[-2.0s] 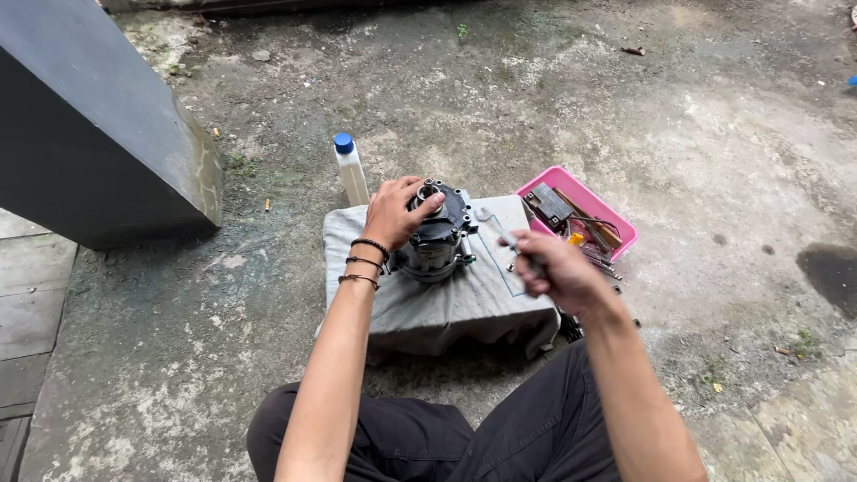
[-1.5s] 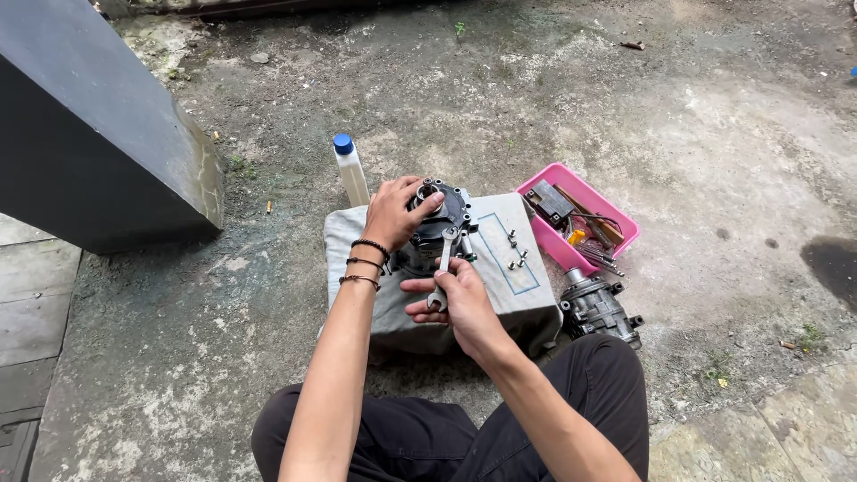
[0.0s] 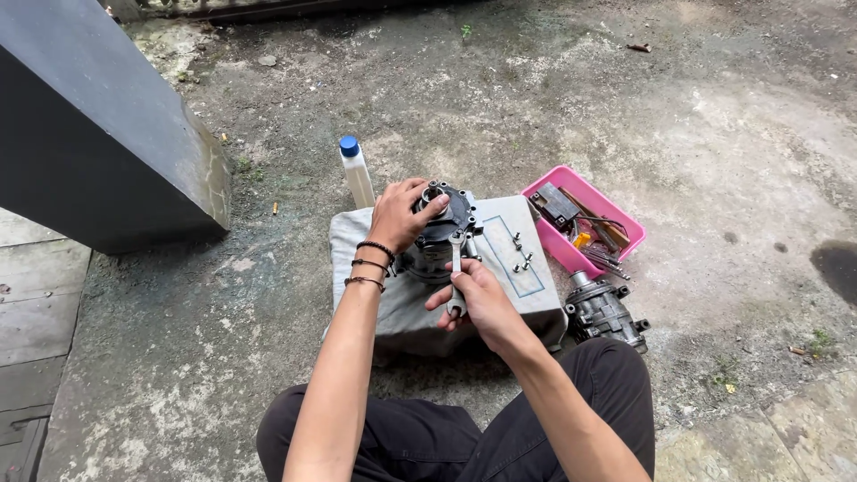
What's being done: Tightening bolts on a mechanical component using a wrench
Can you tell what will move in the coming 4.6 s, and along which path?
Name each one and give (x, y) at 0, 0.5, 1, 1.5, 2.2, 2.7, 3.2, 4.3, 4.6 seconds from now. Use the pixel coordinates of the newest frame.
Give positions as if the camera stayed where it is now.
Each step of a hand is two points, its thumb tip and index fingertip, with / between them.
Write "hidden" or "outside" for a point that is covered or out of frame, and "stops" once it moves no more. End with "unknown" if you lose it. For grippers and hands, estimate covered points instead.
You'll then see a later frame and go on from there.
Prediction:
silver open-ended wrench: (457, 274) (464, 268) (491, 270) (452, 270) (507, 242) (460, 269) (496, 250) (457, 267) (497, 246)
right hand: (458, 273)/(453, 265) (455, 257)/(450, 256) (492, 265)/(481, 267) (450, 265)/(445, 262) (518, 246)/(501, 243) (460, 273)/(457, 263) (505, 245)/(498, 253) (458, 264)/(453, 257) (501, 240)/(488, 242)

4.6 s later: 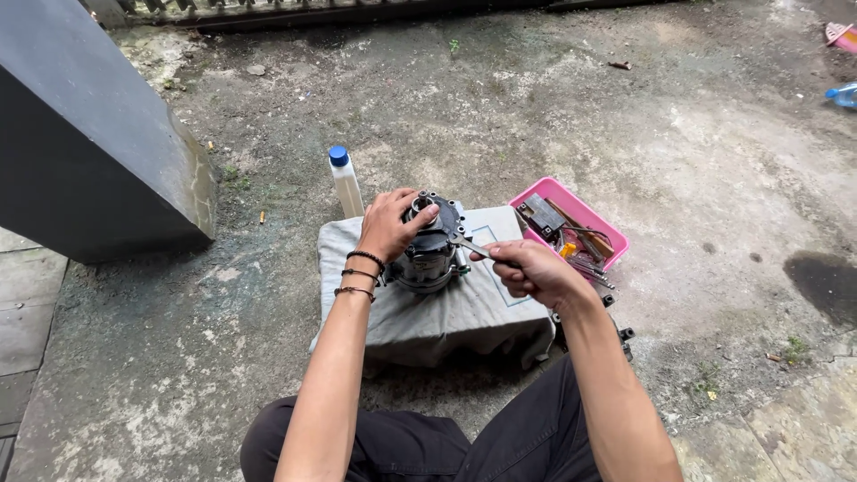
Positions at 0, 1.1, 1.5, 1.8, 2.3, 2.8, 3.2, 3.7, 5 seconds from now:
silver open-ended wrench: (487, 254) (486, 264) (479, 277) (447, 279) (437, 278) (475, 269) (472, 278) (432, 276) (457, 286)
left hand: (436, 204)/(426, 193) (436, 205)/(428, 195) (436, 206)/(428, 195) (437, 207)/(428, 195) (437, 208)/(428, 194) (434, 207)/(426, 195) (438, 207)/(428, 195) (437, 207)/(430, 194) (415, 191)/(422, 192)
right hand: (492, 249)/(479, 251) (491, 258)/(478, 257) (482, 279)/(466, 268) (446, 283)/(443, 272) (432, 281)/(435, 270) (479, 263)/(470, 263) (474, 276)/(459, 269) (428, 278)/(428, 268) (459, 293)/(453, 281)

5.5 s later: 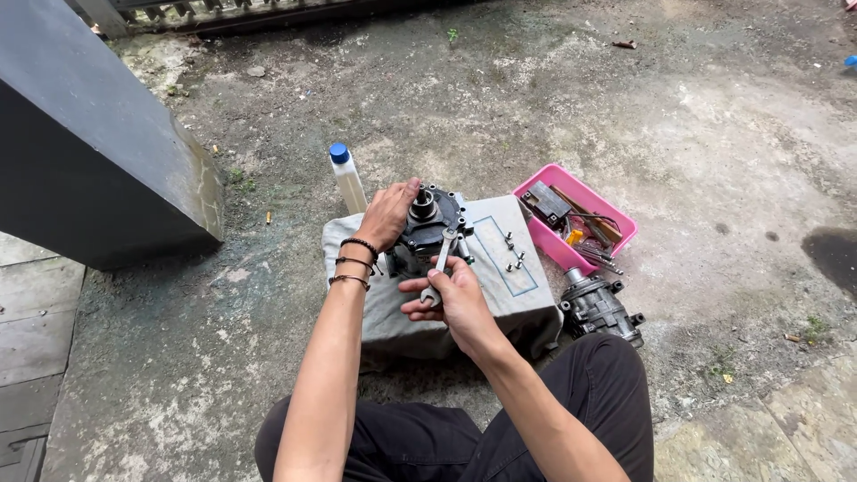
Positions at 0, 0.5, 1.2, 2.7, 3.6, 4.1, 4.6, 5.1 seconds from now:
silver open-ended wrench: (439, 268) (492, 258) (436, 269) (434, 266) (445, 273) (435, 274) (441, 263) (480, 268)
left hand: (414, 179)/(419, 186) (430, 190)/(420, 182) (429, 189)/(421, 183) (430, 190)/(422, 183) (417, 179)/(422, 188) (417, 179)/(422, 188) (418, 179)/(422, 187) (425, 182)/(423, 184)
right hand: (436, 270)/(438, 259) (502, 255)/(490, 254) (433, 273)/(434, 263) (428, 266)/(424, 261) (442, 276)/(434, 269) (429, 277)/(426, 271) (432, 262)/(427, 256) (482, 264)/(467, 265)

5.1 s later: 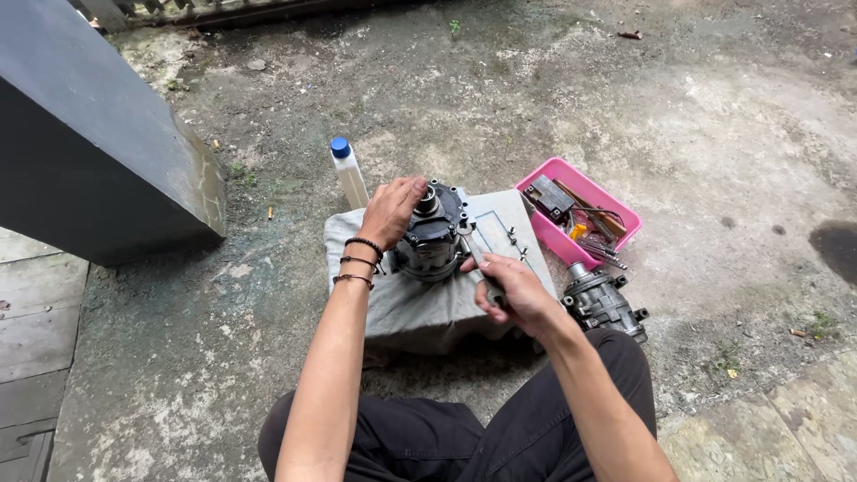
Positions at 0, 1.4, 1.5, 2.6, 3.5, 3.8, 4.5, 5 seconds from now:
silver open-ended wrench: (481, 264) (488, 254) (496, 256) (449, 267) (465, 264) (455, 260) (504, 253) (458, 263)
right hand: (483, 261)/(467, 261) (490, 244)/(488, 252) (501, 245)/(499, 255) (450, 266)/(442, 258) (466, 270)/(460, 254) (456, 264)/(453, 252) (511, 255)/(494, 249) (457, 263)/(446, 255)

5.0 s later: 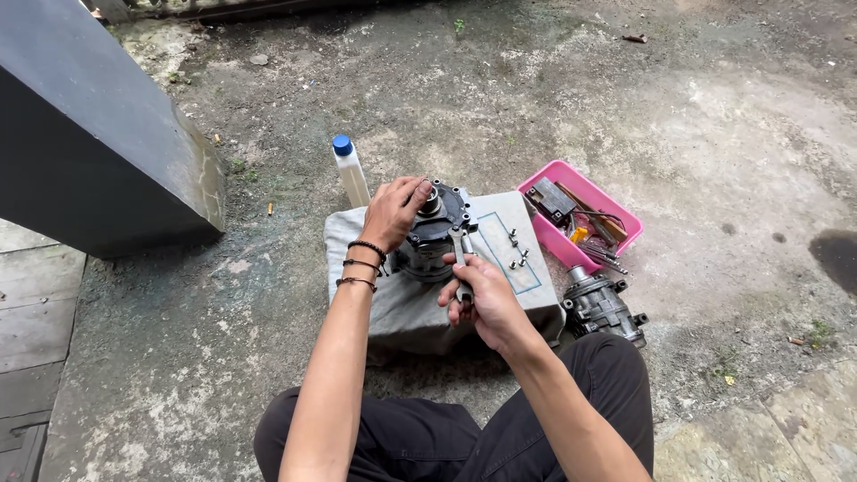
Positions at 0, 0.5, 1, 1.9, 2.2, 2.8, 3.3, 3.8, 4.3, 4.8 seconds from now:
silver open-ended wrench: (461, 265) (508, 242) (499, 252) (487, 281) (485, 289) (493, 295) stops
small steel bolt: hidden hidden hidden hidden hidden (455, 235) (502, 207) (501, 222) (500, 235) (499, 246)
left hand: (430, 184)/(427, 180) (432, 183)/(427, 180) (442, 211)/(426, 169) (458, 247)/(452, 220) (433, 253)/(403, 198) (434, 258)/(408, 187) (433, 256)/(407, 186) (433, 256)/(407, 187) (433, 258)/(407, 187) (443, 277)/(384, 230)
right hand: (460, 265)/(449, 257) (517, 239)/(509, 239) (509, 256)/(503, 265) (492, 290)/(493, 289) (490, 295)/(488, 286) (450, 233)/(454, 212) (503, 202)/(498, 199) (512, 243)/(505, 236) (502, 246)/(500, 239) (504, 310)/(507, 298)

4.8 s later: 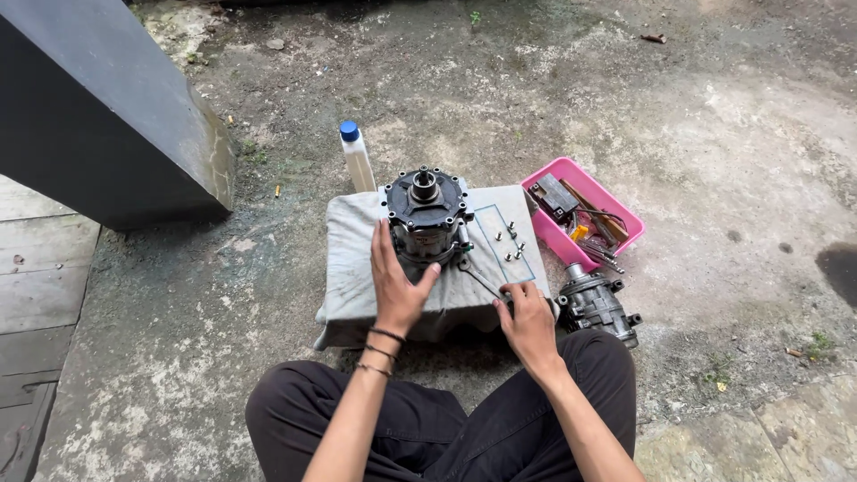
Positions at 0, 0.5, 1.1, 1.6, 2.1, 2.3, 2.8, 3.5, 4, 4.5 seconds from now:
silver open-ended wrench: (486, 285) (479, 319) hidden hidden (468, 343) (451, 284) (425, 257) (432, 267) (466, 216) (444, 234)
left hand: (439, 265)/(384, 216) (422, 249)/(362, 193) (427, 344)/(433, 340) (451, 362)/(446, 360) (460, 347)/(458, 343) (430, 278)/(439, 266) (402, 178)/(417, 168) stops
right hand: (498, 303)/(502, 292) (506, 303)/(504, 313) (467, 382)/(471, 371) (471, 371)/(473, 372) (475, 343)/(477, 344) (466, 291)/(467, 305) (425, 254)/(417, 254) (430, 258)/(422, 257) (456, 221)/(457, 222) (454, 231)/(461, 230)

